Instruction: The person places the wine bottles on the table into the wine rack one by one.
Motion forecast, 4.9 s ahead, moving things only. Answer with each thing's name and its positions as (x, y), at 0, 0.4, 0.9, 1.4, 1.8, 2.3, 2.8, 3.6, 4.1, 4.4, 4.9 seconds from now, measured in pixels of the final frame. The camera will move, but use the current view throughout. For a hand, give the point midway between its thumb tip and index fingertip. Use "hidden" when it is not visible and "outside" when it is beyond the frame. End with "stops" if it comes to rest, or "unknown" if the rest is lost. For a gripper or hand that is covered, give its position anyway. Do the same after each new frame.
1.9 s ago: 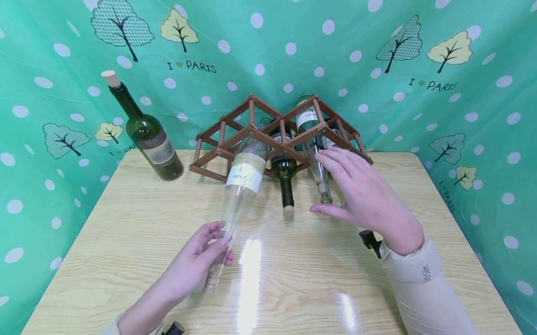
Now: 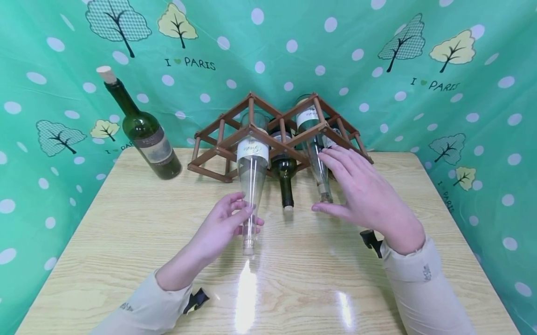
clear glass wine bottle with white and yellow label: (253, 164) (252, 158) (252, 154) (252, 149) (252, 144) stops
left hand: (245, 201) (245, 193) (244, 187) (243, 182) (244, 177) (245, 172) (245, 170) (243, 171) (229, 169) (215, 165) (183, 157)

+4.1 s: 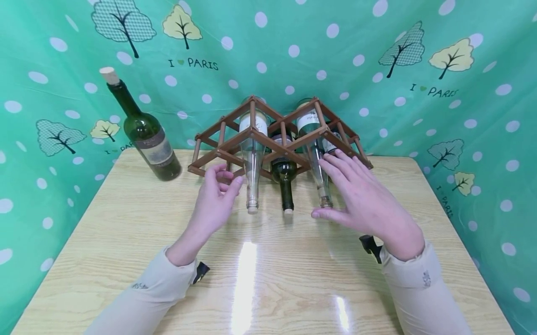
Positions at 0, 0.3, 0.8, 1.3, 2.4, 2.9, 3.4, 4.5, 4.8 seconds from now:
dark green wine bottle with purple label: (147, 137) (147, 137) (147, 137) (147, 137) (146, 136) (146, 136) (144, 137) (128, 129) (125, 129)
left hand: (230, 170) (216, 166) (184, 158) (149, 149) (141, 135) (143, 135) (141, 135) (128, 126) (125, 125)

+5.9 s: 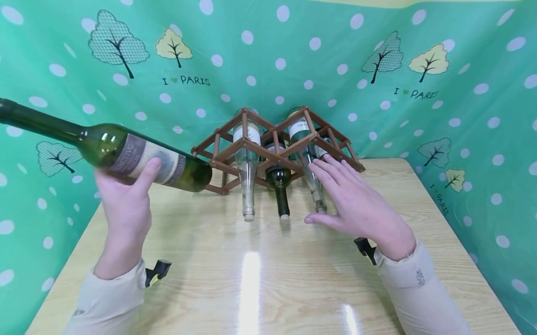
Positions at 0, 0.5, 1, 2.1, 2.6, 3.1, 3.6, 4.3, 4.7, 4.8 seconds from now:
dark green wine bottle with purple label: (130, 154) (138, 160) (159, 168) (224, 182) (239, 186) (244, 187) (252, 181) (265, 168) stops
left hand: (129, 147) (141, 153) (164, 161) (229, 178) (245, 180) (251, 183) (254, 184) (232, 183) (215, 180) (209, 178)
right hand: (305, 193) (304, 194) (300, 196) (280, 200) (280, 197) (282, 196) (291, 188) (305, 177) stops

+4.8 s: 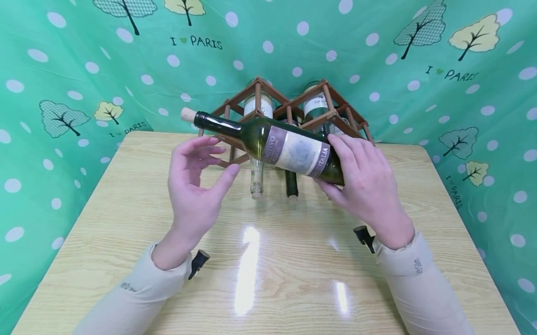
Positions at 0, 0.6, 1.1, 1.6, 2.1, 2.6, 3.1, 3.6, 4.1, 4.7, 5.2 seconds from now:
dark green wine bottle with purple label: (279, 147) (275, 155) (270, 161) (266, 170) (264, 174) (259, 177) (251, 179) (234, 178) (213, 180) (187, 185) (177, 187)
left hand: (219, 151) (216, 148) (230, 160) (227, 162) (225, 169) (220, 174) (212, 177) (190, 180) (167, 190) (143, 201) (131, 207)
right hand: (322, 159) (319, 162) (317, 166) (313, 170) (311, 174) (306, 178) (306, 180) (308, 179) (310, 177) stops

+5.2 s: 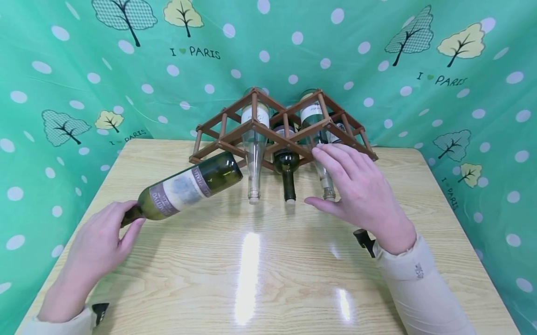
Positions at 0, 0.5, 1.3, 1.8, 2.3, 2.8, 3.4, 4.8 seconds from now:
dark green wine bottle with purple label: (176, 193) (177, 194) (180, 192) (182, 190) (185, 189) (190, 191) (194, 192) (209, 191)
left hand: (132, 213) (133, 216) (139, 216) (143, 215) (147, 215) (153, 218) (160, 222) (189, 234)
right hand: (308, 178) (308, 178) (309, 178) (309, 178) (308, 180) (311, 180) (332, 169) unknown

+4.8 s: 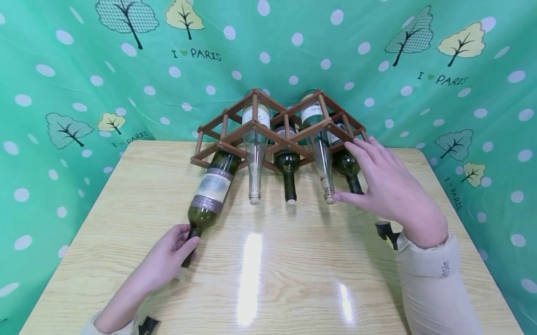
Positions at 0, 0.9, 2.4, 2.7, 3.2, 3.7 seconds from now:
dark green wine bottle with purple label: (211, 192) (216, 185) (225, 168) (225, 162) (226, 154) hidden
left hand: (190, 234) (200, 226) (216, 206) (216, 199) (215, 187) unknown

